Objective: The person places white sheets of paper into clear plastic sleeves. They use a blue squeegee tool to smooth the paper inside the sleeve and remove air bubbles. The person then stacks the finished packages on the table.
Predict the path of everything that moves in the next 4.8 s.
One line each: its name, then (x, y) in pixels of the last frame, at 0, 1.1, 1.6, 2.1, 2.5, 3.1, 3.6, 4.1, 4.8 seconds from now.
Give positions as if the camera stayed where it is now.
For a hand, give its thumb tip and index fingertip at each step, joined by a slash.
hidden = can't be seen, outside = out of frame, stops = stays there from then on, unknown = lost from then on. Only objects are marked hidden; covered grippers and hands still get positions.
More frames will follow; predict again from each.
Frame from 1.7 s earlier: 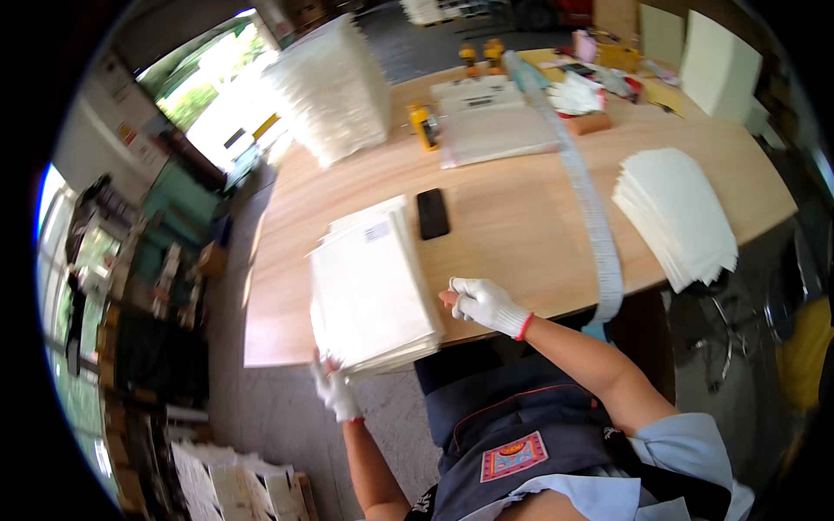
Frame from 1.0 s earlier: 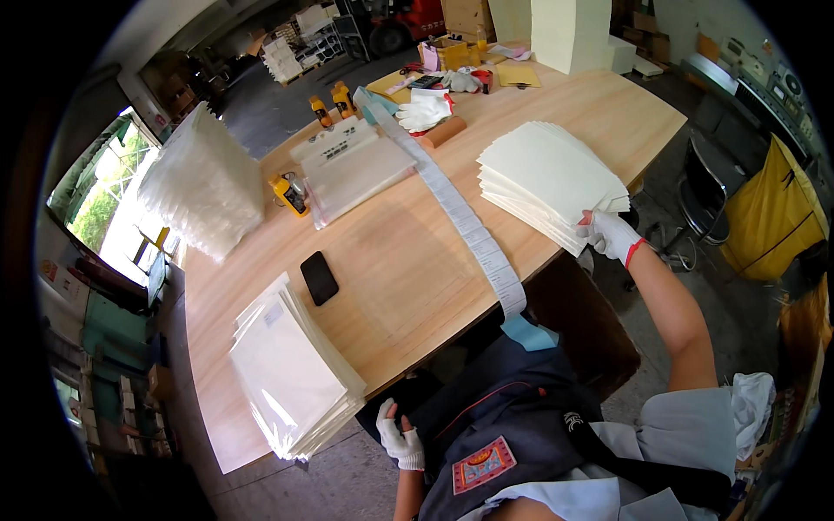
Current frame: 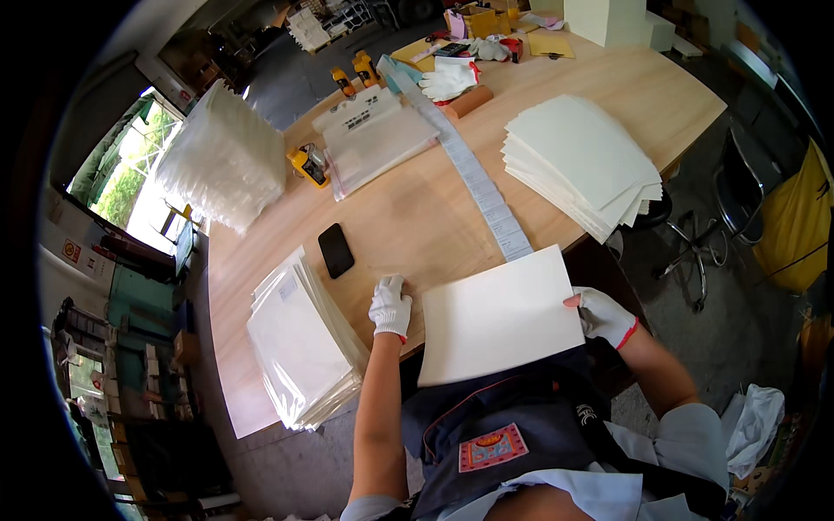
white paper sheet: (500, 317) (511, 319) (499, 287) (495, 290) (486, 296) (453, 259) (451, 258) (450, 271) (441, 280)
clear plastic sleeve: (424, 223) (416, 230) (403, 227) (408, 238) (418, 251) (452, 265) (449, 265) (451, 276) (441, 281)
left hand: (402, 295)/(402, 284) (413, 308)/(412, 295) (411, 311)/(416, 296) (459, 305)/(418, 300) (476, 318)/(473, 307) (458, 344)/(467, 340) (444, 348)/(452, 348) (432, 363)/(437, 364) (428, 353)/(420, 357)
right hand: (565, 298)/(549, 296) (583, 301)/(568, 300) (559, 312)/(548, 314) (554, 327)/(546, 332) (540, 335)/(531, 337) (502, 326)/(490, 331) (460, 350)/(459, 340) (626, 319)/(634, 318) (514, 293)/(528, 295)

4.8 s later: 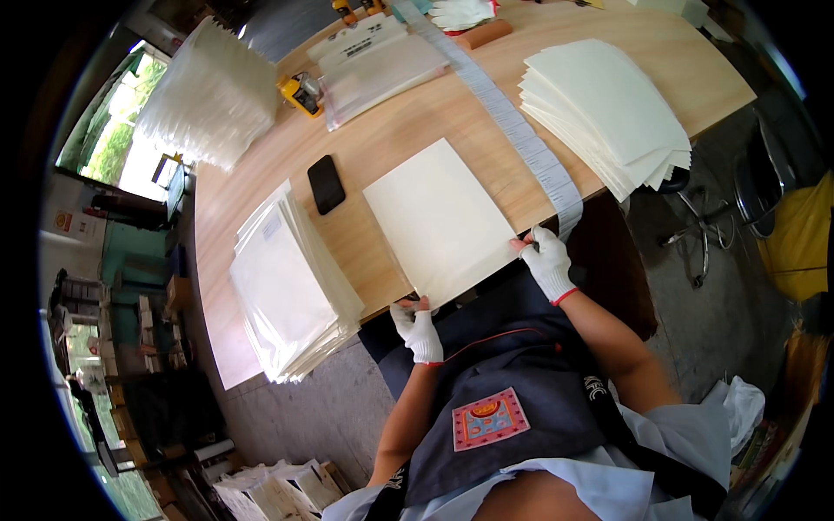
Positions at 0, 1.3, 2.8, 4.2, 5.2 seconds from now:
white paper sheet: (440, 220) (443, 222) (357, 266) (283, 291) (283, 291)
white paper sheet: (615, 103) (615, 103) (615, 103) (611, 90) (507, 231)
clear plastic sleeve: (440, 221) (443, 223) (357, 267) (283, 291) (283, 291)
long strip of labels: (508, 120) (508, 132) (476, 109) stops
small printed label: hidden (574, 263) (342, 207) (273, 228) (273, 228)
left hand: (422, 299)/(413, 303) (555, 262)/(559, 262) (338, 355)/(333, 339) (420, 281)/(415, 264) (402, 240)/(406, 229)
right hand: (519, 241)/(534, 245) (590, 277)/(596, 266) (443, 278)/(447, 282) (664, 122)/(659, 126) (572, 265)/(563, 264)

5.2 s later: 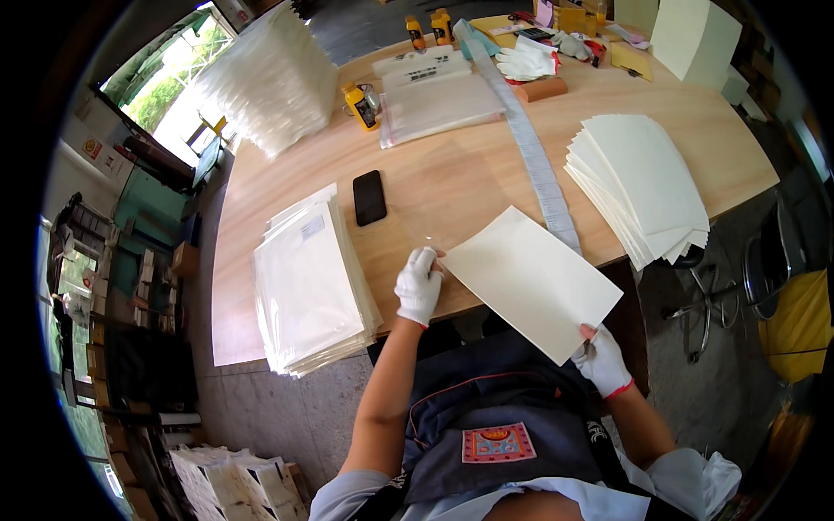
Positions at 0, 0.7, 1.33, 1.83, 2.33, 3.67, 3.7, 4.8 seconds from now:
white paper sheet: (532, 280) (515, 280) (483, 247) (483, 245) (482, 256) (467, 265) (467, 265) (466, 308)
clear plastic sleeve: (463, 202) (461, 228) (484, 253) (483, 251) (484, 262) (466, 267) (466, 267) (466, 309)
long strip of labels: (532, 154) (532, 154) (532, 154) (532, 154) (532, 154) (545, 193) (546, 193) (536, 155)
small printed label: hidden hidden hidden hidden hidden (580, 336) (582, 337) (472, 249)
left hand: (433, 268)/(439, 258) (477, 294)/(486, 288) (460, 334)/(466, 334) (451, 335)/(458, 338) (438, 350)/(440, 352) (560, 326)/(565, 327) (562, 326)/(566, 326) (438, 381)/(435, 385)
right hand: (585, 321)/(576, 319) (560, 330)/(553, 325) (505, 330)/(497, 330) (465, 340)/(466, 331) (634, 357)/(635, 355) (598, 348)/(599, 341) (598, 348)/(600, 339) (483, 246)/(486, 243)

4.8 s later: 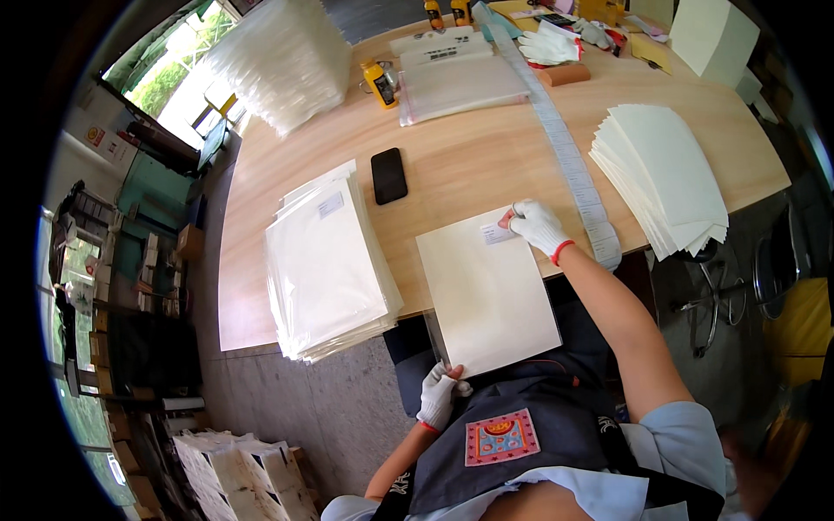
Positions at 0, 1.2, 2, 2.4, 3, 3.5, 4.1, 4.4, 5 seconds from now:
white paper sheet: (487, 292) (324, 264) stops
white paper sheet: (670, 168) (670, 168) (670, 168) (670, 153) (559, 321) (562, 330) (559, 275) (547, 284) (494, 228)
clear plastic sleeve: (487, 293) (324, 264) stops
clear plastic sleeve: hidden hidden (505, 198) (505, 198) (505, 198) (498, 190) (503, 215) (495, 229) (495, 235)
small printed label: (496, 232) (334, 200) stops
left hand: (458, 367)/(454, 370) (292, 356)/(276, 343) (462, 310)/(466, 297) (486, 272)/(486, 250) (467, 264)/(473, 248) (470, 269)/(477, 248) (466, 270)/(477, 254) (492, 272)/(489, 260) (502, 316)/(507, 314)
right hand: (508, 228)/(511, 226) (420, 262)/(423, 263) (678, 222)/(668, 231) (710, 194)/(705, 195) (642, 311)/(622, 305) (640, 326)/(622, 321) (615, 322)/(606, 313) (601, 335)/(590, 333) (543, 301)/(529, 300)

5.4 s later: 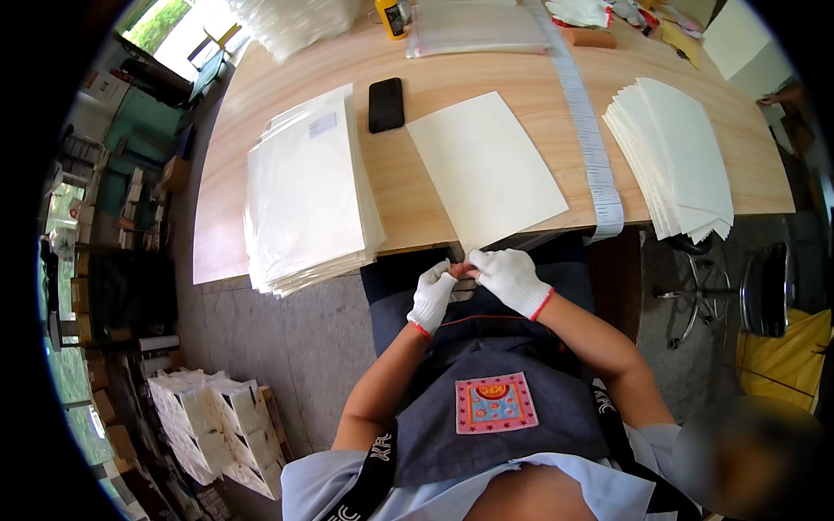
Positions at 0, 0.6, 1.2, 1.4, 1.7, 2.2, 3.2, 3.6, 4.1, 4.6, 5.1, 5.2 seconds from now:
white paper sheet: (486, 171) (492, 184) (478, 187) (478, 189) (478, 189) (478, 189) (472, 228) (465, 223) (303, 185) (296, 183) stops
clear plastic sleeve: (487, 177) (494, 190) (478, 188) (477, 190) (477, 190) (477, 190) (472, 229) (465, 224) (304, 187) (296, 183) stops
long strip of labels: (582, 111) (582, 111) (582, 111) (582, 111) (582, 111) (580, 134) (576, 95) stops
small printed label: hidden hidden hidden hidden hidden (600, 273) (479, 167) (477, 162) (319, 114) (313, 123) stops
left hand: (456, 265)/(464, 269) (445, 278)/(447, 282) (440, 264)/(430, 267) (426, 266)/(420, 265) (484, 272)/(491, 269) (583, 262)/(586, 263) (437, 308)/(434, 309) (427, 295)/(427, 278) (264, 268)/(257, 256) (252, 261)/(227, 249) (467, 104)/(466, 78) (481, 91)/(477, 70)
right hand: (474, 268)/(478, 264) (646, 316)/(646, 315) (549, 231)/(562, 231) (590, 235)/(599, 236) (604, 249)/(609, 240) (614, 286)/(625, 277) (486, 157)/(492, 156) (538, 220)/(555, 224) (378, 205)/(393, 215) (448, 213)/(459, 226) (520, 198)/(528, 198) (519, 203)/(526, 202)

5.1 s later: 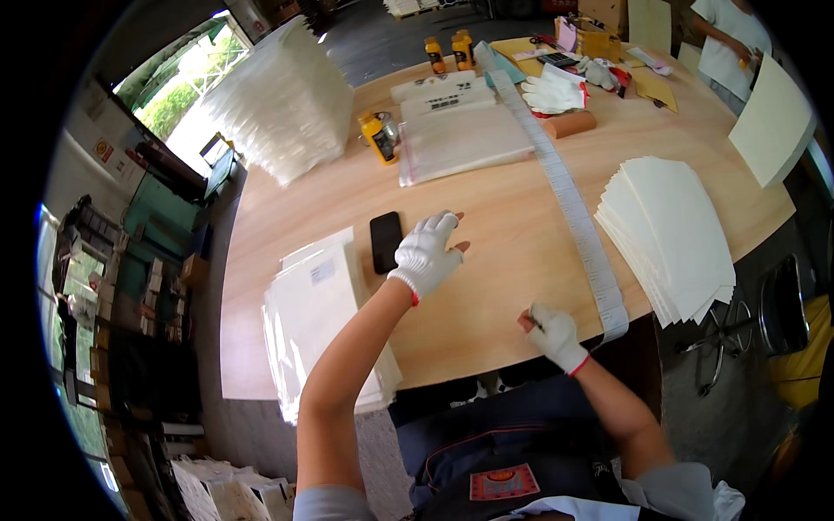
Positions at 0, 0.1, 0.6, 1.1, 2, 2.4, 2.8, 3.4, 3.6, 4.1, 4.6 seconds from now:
white paper sheet: (678, 229) (678, 229) (678, 229) (678, 229) (678, 229) (678, 229) (678, 229) (678, 229) (678, 229) (683, 227) (683, 255)
bunch of clear plastic sleeves: (465, 143) (465, 143) (468, 144) (468, 142) (497, 260) (497, 259) (484, 255) (430, 224) (460, 263) (483, 273) (483, 273)
left hand: (463, 245)/(459, 216) (476, 222)/(469, 198) (477, 165)/(475, 155) (459, 143)/(460, 139) (446, 256)/(433, 242) (506, 322)/(503, 297) (490, 313)/(486, 289) (453, 306)/(461, 304) (482, 306)/(487, 294) (533, 340)/(542, 332) (462, 324)/(464, 310)
right hand: (524, 322)/(533, 320) (524, 328)/(531, 326) (522, 346)/(526, 338) (521, 352)/(526, 344) (535, 300)/(530, 291) (536, 304)/(531, 298) (512, 325)/(512, 315) (531, 285)/(541, 251) (656, 288)/(661, 273) (682, 281)/(684, 274) (722, 311)/(715, 313)

